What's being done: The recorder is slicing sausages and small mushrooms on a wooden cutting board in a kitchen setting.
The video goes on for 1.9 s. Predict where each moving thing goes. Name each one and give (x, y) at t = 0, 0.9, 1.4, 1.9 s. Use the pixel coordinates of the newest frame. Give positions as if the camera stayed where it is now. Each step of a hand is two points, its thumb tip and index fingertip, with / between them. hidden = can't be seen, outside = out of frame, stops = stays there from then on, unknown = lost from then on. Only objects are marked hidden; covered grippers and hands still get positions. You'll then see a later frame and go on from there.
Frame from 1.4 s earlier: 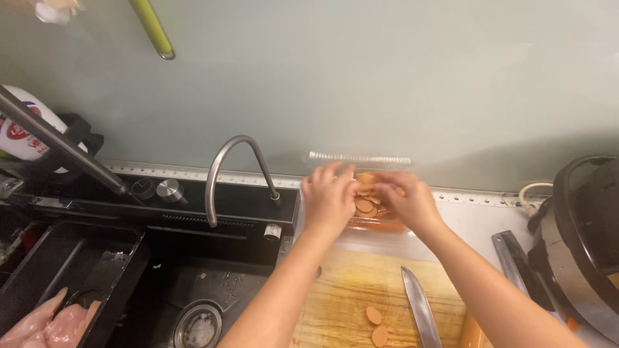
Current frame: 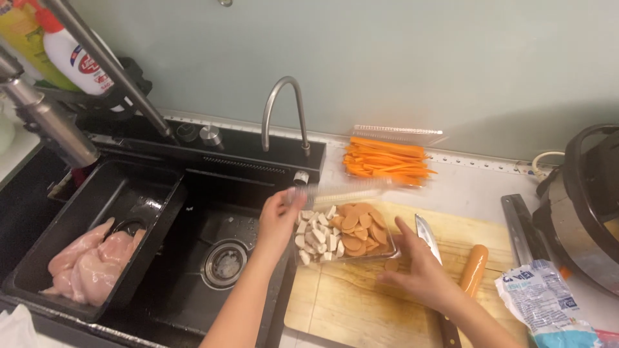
clear plastic box of sausage slices and mushrooms: (343, 230) (355, 235) stops
knife with wooden handle: (438, 282) (438, 282) (452, 296) (456, 300)
whole sausage: (472, 273) (472, 273) (472, 273) (491, 271)
left hand: (303, 200)/(294, 195) (303, 192)/(313, 198) stops
right hand: (379, 279)/(397, 220) (415, 276)/(407, 257) (425, 284)/(412, 260) (446, 290)/(432, 282)

